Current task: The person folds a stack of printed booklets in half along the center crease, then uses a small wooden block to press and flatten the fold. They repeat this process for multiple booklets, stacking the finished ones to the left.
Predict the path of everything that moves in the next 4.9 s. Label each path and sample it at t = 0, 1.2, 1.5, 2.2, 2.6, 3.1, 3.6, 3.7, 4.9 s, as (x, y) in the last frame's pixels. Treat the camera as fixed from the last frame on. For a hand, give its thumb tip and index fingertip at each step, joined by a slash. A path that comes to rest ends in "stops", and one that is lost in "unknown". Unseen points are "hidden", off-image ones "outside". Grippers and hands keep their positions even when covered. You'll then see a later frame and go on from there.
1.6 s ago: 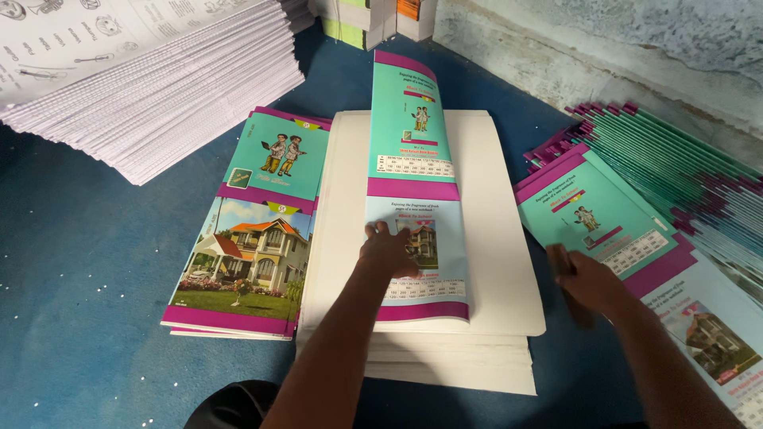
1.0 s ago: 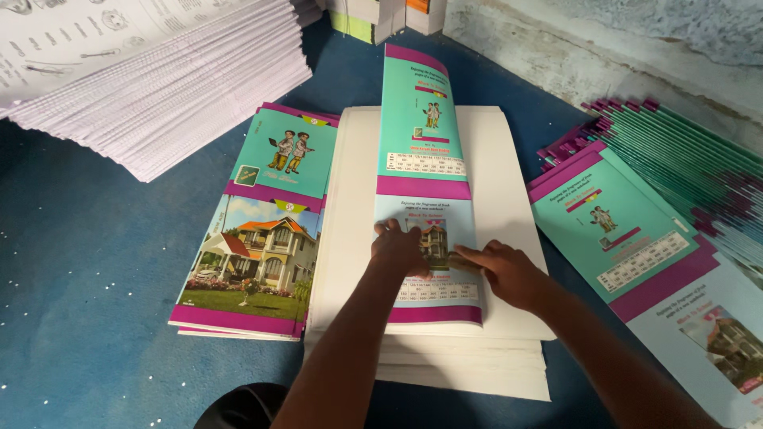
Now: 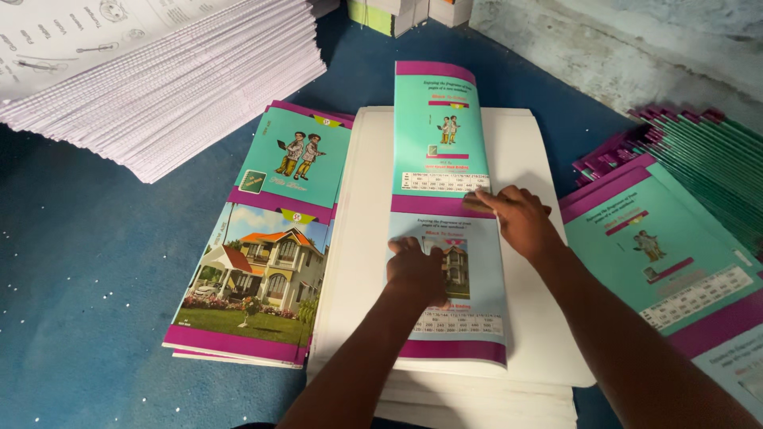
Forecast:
small wooden block: (486, 205) (490, 130) (490, 126) (489, 157) (483, 186) (480, 226) (482, 276) (483, 288) (518, 335)
teal and purple printed booklet: (444, 207) (450, 227) (450, 230) (447, 218) (443, 210) (439, 203) (440, 200) stops
left hand: (444, 312)/(433, 251) (440, 324)/(432, 269) (444, 327)/(433, 268) (444, 314)/(432, 258) (446, 317)/(431, 250) (442, 304)/(428, 245) (443, 294)/(428, 244) (443, 291)/(428, 244) (437, 278)/(427, 243)
right hand: (500, 213)/(478, 192) (495, 137)/(494, 117) (481, 122)/(489, 118) (493, 164)/(489, 145) (488, 193)/(481, 172) (489, 233)/(477, 210) (493, 279)/(473, 258) (492, 291)/(472, 270) (525, 346)/(509, 321)

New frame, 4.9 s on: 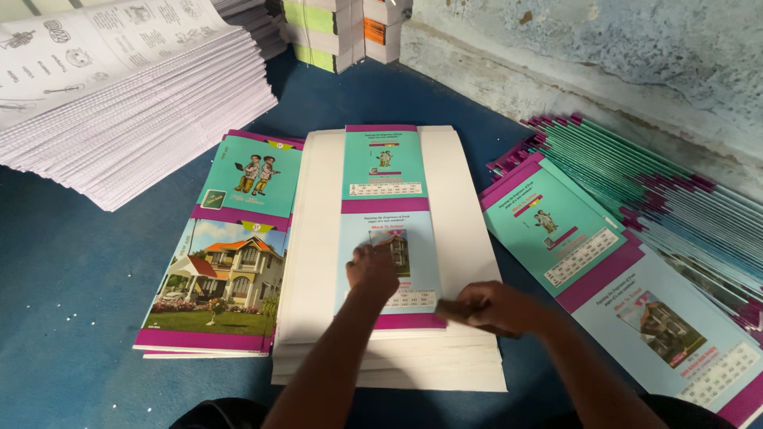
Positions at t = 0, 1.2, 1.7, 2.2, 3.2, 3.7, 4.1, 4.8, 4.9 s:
small wooden block: (460, 312) (535, 343) stops
teal and purple printed booklet: (386, 207) (350, 201) (296, 203) (248, 199) (244, 215) stops
teal and purple printed booklet: hidden (394, 224) (394, 224) (394, 224) (394, 224) (391, 225) (395, 221) (409, 222) (410, 222)
left hand: (392, 279)/(380, 249) (374, 259)/(367, 267) (288, 232)/(282, 242) (206, 243)/(202, 233) (283, 272)/(273, 259) (323, 295)/(291, 265) (315, 279)/(281, 266) (329, 286)/(321, 271) (336, 285)/(326, 268)
right hand: (470, 325)/(455, 307) (481, 280)/(498, 277) (481, 277)/(500, 273) (485, 279)/(503, 276) (487, 277)/(508, 255) (478, 282)/(503, 254) (491, 259)/(504, 242) (505, 258)/(507, 223) (502, 256)/(506, 219)

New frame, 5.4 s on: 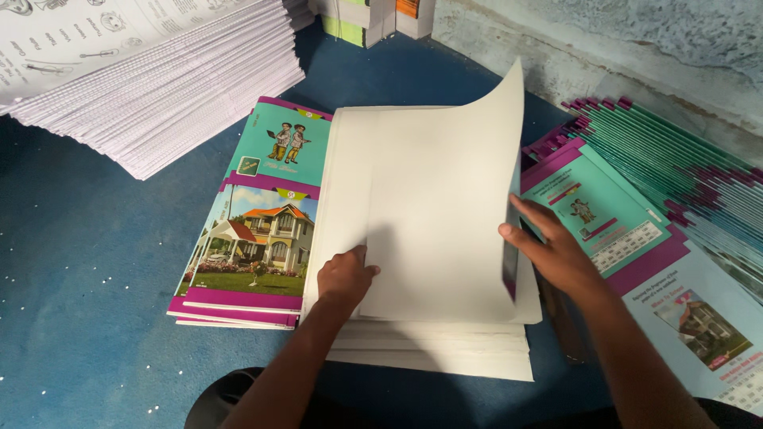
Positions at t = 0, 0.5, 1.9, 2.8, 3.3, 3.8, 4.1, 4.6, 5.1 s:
teal and purple printed booklet: (451, 207) (460, 206) (428, 182) (423, 186) (424, 189) (422, 192) (420, 192) stops
left hand: (379, 271)/(363, 259) (381, 266)/(393, 244) (395, 259)/(370, 239) (376, 259)/(368, 242) (391, 261)/(388, 249) (422, 278)/(419, 248) (420, 290)/(424, 255) (417, 288)/(396, 248) (415, 284)/(395, 238)
right hand: (501, 229)/(514, 198) (472, 254)/(468, 220) (428, 226)/(443, 184) (416, 231)/(432, 188) (418, 235)/(432, 194) (416, 236)/(428, 202) (416, 241)/(428, 204) (446, 231)/(450, 207) (543, 280)/(551, 271)

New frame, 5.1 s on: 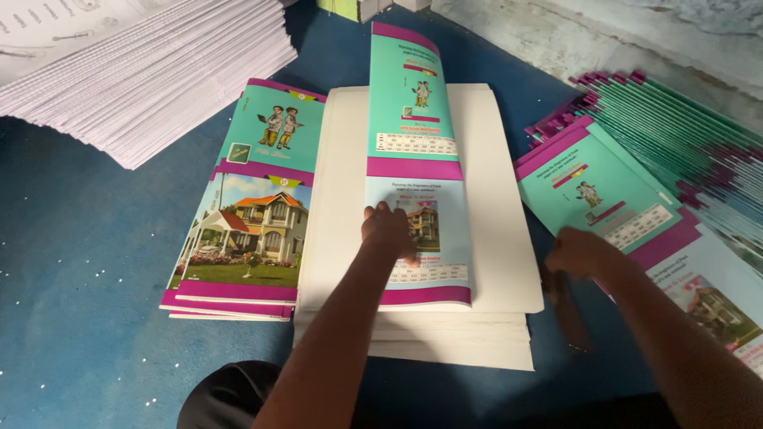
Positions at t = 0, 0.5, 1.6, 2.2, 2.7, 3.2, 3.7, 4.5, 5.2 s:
small wooden block: (568, 312) (562, 301) (457, 245) (448, 194) (444, 158) (445, 123) (453, 103) (454, 115) (450, 168)
teal and purple printed booklet: (415, 172) (412, 171) (416, 172) (418, 175) (420, 185) (423, 190) (426, 197) (424, 195) (417, 184)
left hand: (415, 270)/(394, 223) (410, 268)/(396, 224) (416, 272)/(419, 215) (420, 278)/(423, 218) (418, 288)/(422, 224) (422, 295)/(417, 234) (418, 290)/(416, 242) (419, 294)/(416, 240) (418, 283)/(422, 224)
right hand: (547, 264)/(556, 254) (546, 297)/(558, 266) (473, 256)/(455, 234) (470, 207)/(458, 189) (465, 176)/(453, 157) (462, 142)/(459, 125) (462, 119)/(464, 100) (461, 127)/(460, 110) (459, 177)/(451, 159)

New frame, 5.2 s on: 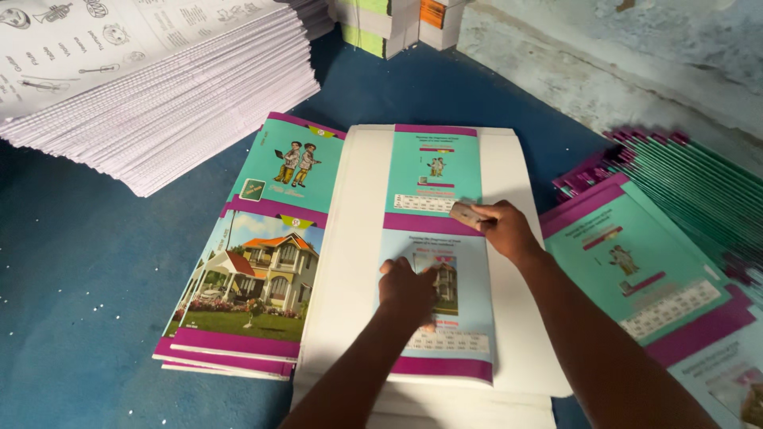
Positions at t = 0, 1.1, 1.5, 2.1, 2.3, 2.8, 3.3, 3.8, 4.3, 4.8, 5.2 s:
small wooden block: (471, 217) (483, 354) (488, 375) (581, 352) (590, 358) (600, 387) stops
teal and purple printed booklet: (434, 226) (433, 221) (432, 221) (431, 222) (430, 223) (415, 220) (364, 206) (316, 211) (278, 206) (274, 214) (276, 219)
left hand: (430, 334)/(437, 269) (427, 314)/(415, 256) (424, 313)/(415, 256) (483, 311)/(451, 259) (482, 314)/(448, 259) (453, 308)/(423, 258) (386, 265)/(376, 265) (303, 229)/(300, 234) (229, 244)/(219, 229) (206, 260)/(183, 243) (233, 258)/(212, 241)
right hand: (478, 222)/(471, 203) (490, 345)/(470, 325) (494, 359)/(472, 344) (569, 327)/(571, 309) (575, 333)/(579, 317) (538, 288)/(547, 299) (526, 301)/(550, 286) (526, 301)/(551, 286) (529, 302)/(553, 286) (526, 300)/(548, 290) (524, 299)/(545, 277)

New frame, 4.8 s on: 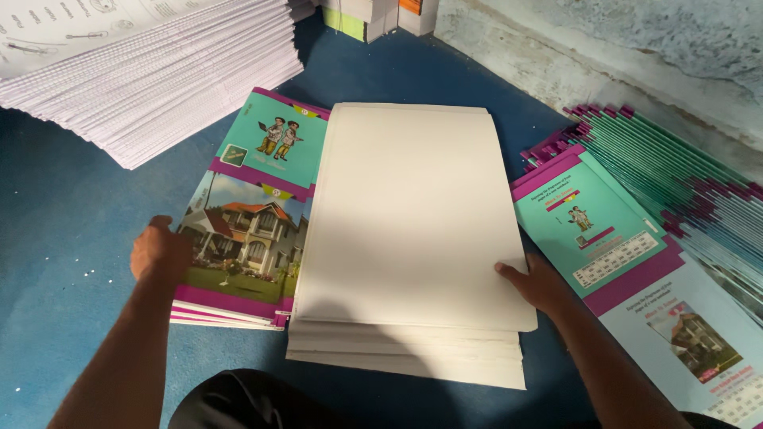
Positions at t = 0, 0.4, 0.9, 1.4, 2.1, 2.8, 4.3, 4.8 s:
teal and purple printed booklet: (412, 209) (412, 209) (418, 205) (432, 209) (438, 212) (425, 185) (412, 191) (412, 192)
left hand: (191, 234)/(167, 218) (219, 232)/(198, 216) (306, 237)/(296, 226) (329, 251)/(318, 237) (362, 264)/(351, 244) (368, 262)/(365, 240) (373, 258)/(351, 240) (372, 258)/(352, 242)
right hand: (498, 267)/(517, 259) (496, 266)/(515, 246) (510, 248)/(528, 232) (537, 251)/(548, 226) (479, 240)/(484, 207) (404, 267)/(406, 234) (408, 234)/(426, 193) (408, 240)/(424, 201)

